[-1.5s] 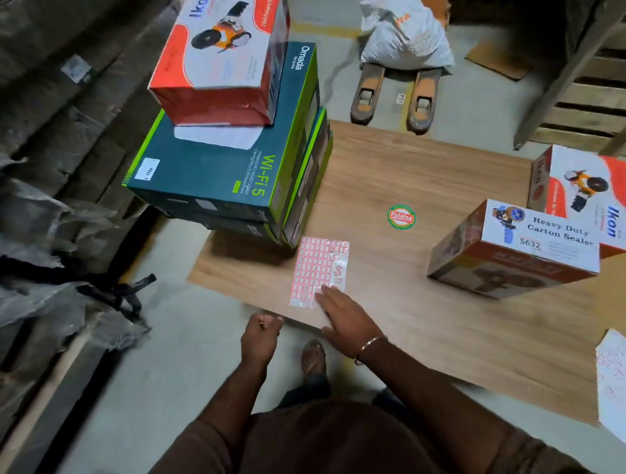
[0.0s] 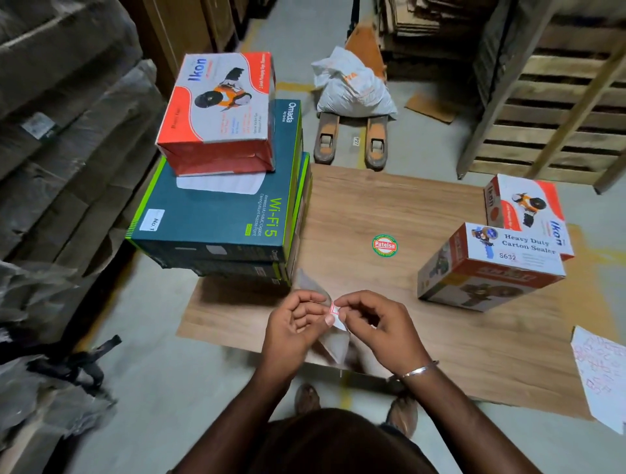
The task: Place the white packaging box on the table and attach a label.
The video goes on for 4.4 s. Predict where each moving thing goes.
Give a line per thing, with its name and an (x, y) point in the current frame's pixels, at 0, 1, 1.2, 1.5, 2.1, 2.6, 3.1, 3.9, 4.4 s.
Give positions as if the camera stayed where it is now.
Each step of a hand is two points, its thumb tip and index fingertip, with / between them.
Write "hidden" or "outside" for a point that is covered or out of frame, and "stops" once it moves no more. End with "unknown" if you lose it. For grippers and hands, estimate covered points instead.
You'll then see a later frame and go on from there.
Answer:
sheet of red-bordered labels: (325, 313) (333, 311) (330, 304) (332, 292) (334, 303) (341, 336) (337, 300) stops
small red-bordered label: hidden hidden hidden hidden (339, 306) (335, 310) (369, 307) (457, 287) (504, 280)
left hand: (332, 318)/(323, 302) (335, 311)/(328, 296) (336, 305)/(322, 291) (337, 305)/(325, 286) (329, 304)/(324, 290) (324, 309)/(333, 305) (323, 335)/(326, 315) (448, 278)/(457, 296) (494, 276)/(495, 282)
right hand: (344, 312)/(338, 306) (350, 305)/(347, 311) (345, 307)/(344, 307) (344, 306)/(343, 307) (347, 303)/(345, 309) (343, 313)/(342, 316) (379, 310)/(373, 308) (469, 292)/(465, 289) (519, 281)/(520, 273)

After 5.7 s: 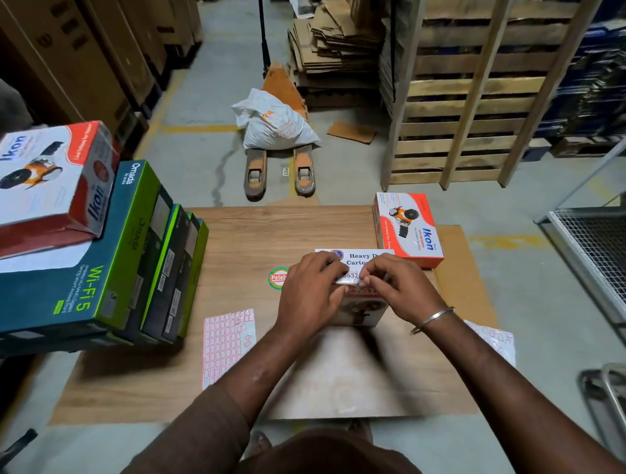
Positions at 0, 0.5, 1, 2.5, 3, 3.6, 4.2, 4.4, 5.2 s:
white Khyati carton sealer box: (354, 285) (354, 284) (354, 286) (355, 288) (354, 287) (353, 286) (353, 287) (351, 284) (354, 316)
left hand: (342, 290)/(345, 272) (345, 287)/(343, 268) (354, 288)/(340, 267) (353, 294)/(341, 280) (346, 299)/(341, 280) (345, 299)/(342, 280) (325, 317)/(304, 283) (329, 316)/(322, 296) (326, 344)/(316, 326)
right hand: (368, 279)/(364, 280) (366, 285)/(353, 267) (365, 287)/(351, 267) (363, 278)/(360, 258) (360, 294)/(359, 262) (362, 294)/(359, 262) (388, 324)/(394, 289) (371, 321)/(375, 290) (387, 346)/(382, 331)

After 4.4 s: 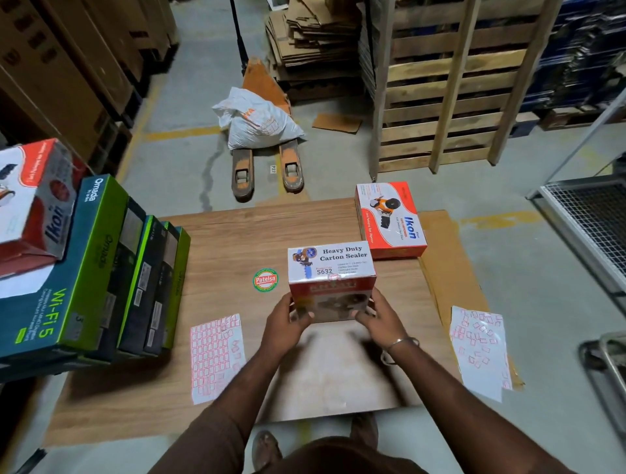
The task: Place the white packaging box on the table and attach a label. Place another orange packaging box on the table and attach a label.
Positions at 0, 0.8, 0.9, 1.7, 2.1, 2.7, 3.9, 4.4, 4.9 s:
white Khyati carton sealer box: (332, 281) (337, 313) (338, 312) (354, 255) (397, 211) (396, 203) stops
orange Ikon tape dispenser box: (29, 205) (29, 205) (29, 205) (29, 205) (29, 205) (29, 205) (29, 205) (29, 205) (66, 196)
left hand: (311, 316)/(304, 296) (312, 343)/(301, 326) (310, 349)/(297, 334) (338, 299)/(325, 285) (384, 243)/(371, 232) (388, 231)/(373, 221) (343, 258)/(345, 251) (189, 307)/(198, 304) outside
right hand: (354, 316)/(358, 284) (373, 340)/(368, 326) (373, 346)/(372, 338) (392, 300)/(394, 277) (436, 245)/(431, 228) (428, 228)/(425, 217) (413, 217)/(410, 210) (218, 290)/(209, 283) outside/(12, 225)

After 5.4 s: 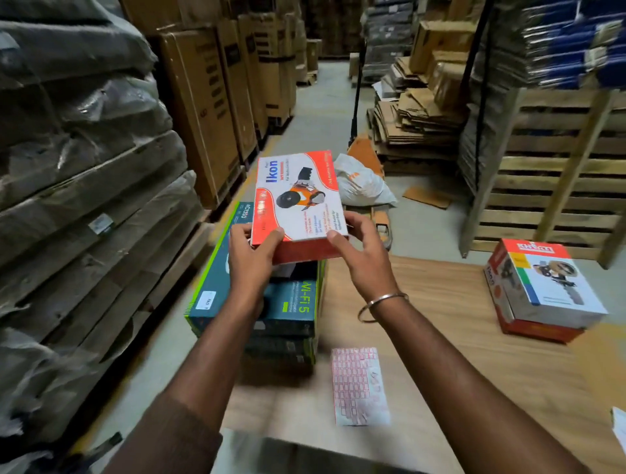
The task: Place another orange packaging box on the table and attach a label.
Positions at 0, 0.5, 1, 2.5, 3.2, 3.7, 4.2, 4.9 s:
orange Ikon tape dispenser box: (298, 205) (435, 297) (450, 356) (452, 340) (460, 347) (456, 352) (465, 350) (481, 356)
left hand: (282, 229)/(264, 230) (441, 319)/(418, 310) (466, 380)/(450, 368) (478, 339)/(452, 321) (495, 341)/(464, 315) (502, 327)/(465, 294) (557, 384)/(481, 328) (499, 358)/(490, 319)
right hand: (331, 234)/(340, 218) (481, 340)/(497, 319) (512, 405)/(520, 367) (523, 341)/(526, 323) (538, 365)/(541, 314) (530, 409)/(534, 362) (530, 320)/(529, 296) (560, 353)/(562, 340)

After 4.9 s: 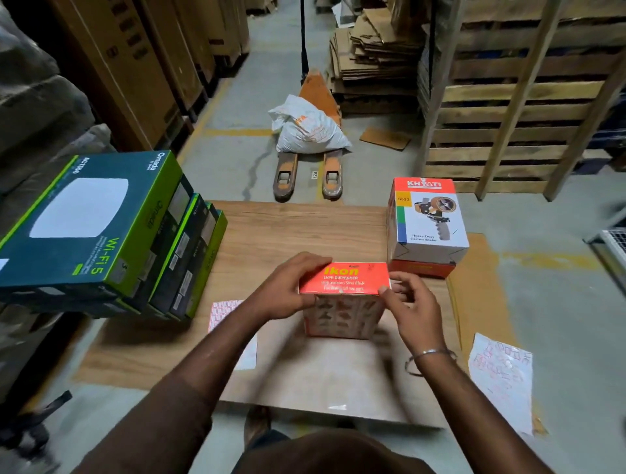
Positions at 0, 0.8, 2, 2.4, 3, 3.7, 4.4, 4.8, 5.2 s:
sheet of red-bordered labels: (233, 334) (233, 334) (231, 333) (216, 357) (202, 352) (184, 342) (177, 343) (178, 334) (187, 357)
orange Ikon tape dispenser box: (344, 297) (349, 270) (351, 265) stops
left hand: (319, 300)/(326, 262) (320, 275)/(317, 230) (191, 391)/(189, 382) (187, 405)/(180, 412) (181, 379)/(183, 380) (173, 359)/(171, 361) (162, 361)/(167, 361) (170, 365)/(175, 364) (171, 371)/(172, 348)
right hand: (383, 291)/(387, 278) (395, 265)/(398, 251) (232, 389)/(233, 354) (221, 409)/(218, 380) (198, 375)/(195, 359) (189, 355)/(177, 352) (169, 361)/(171, 358) (172, 362)/(170, 364) (177, 362)/(180, 364)

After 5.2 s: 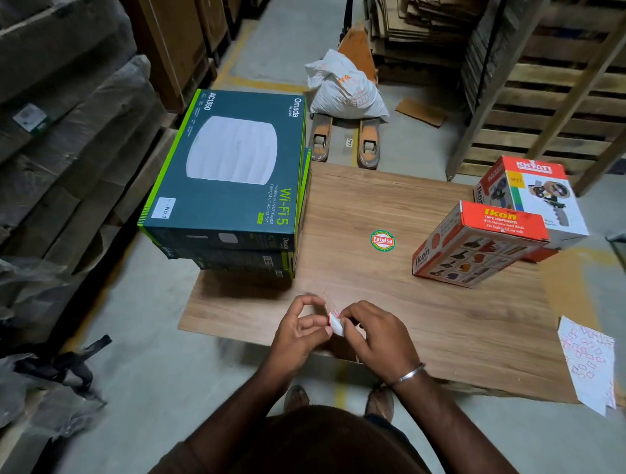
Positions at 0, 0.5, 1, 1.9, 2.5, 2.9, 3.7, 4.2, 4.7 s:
sheet of red-bordered labels: (330, 317) (329, 313) (331, 306) (355, 293) (404, 295) stops
small red-bordered label: hidden (337, 322) (351, 315) (400, 310) (510, 272) (562, 276) (575, 286) (562, 272) (534, 231)
left hand: (333, 329)/(325, 308) (329, 334)/(331, 322) (330, 329)/(331, 323) (352, 326)/(357, 314) (493, 239)/(489, 200) (498, 241)/(500, 205) (502, 243)/(506, 222) stops
right hand: (346, 322)/(343, 324) (344, 327)/(342, 328) (361, 317)/(354, 320) (405, 311)/(399, 306) (507, 273)/(514, 268) (564, 277)/(562, 273) (571, 286)/(579, 279) (563, 271)/(560, 268) (538, 237)/(536, 235)

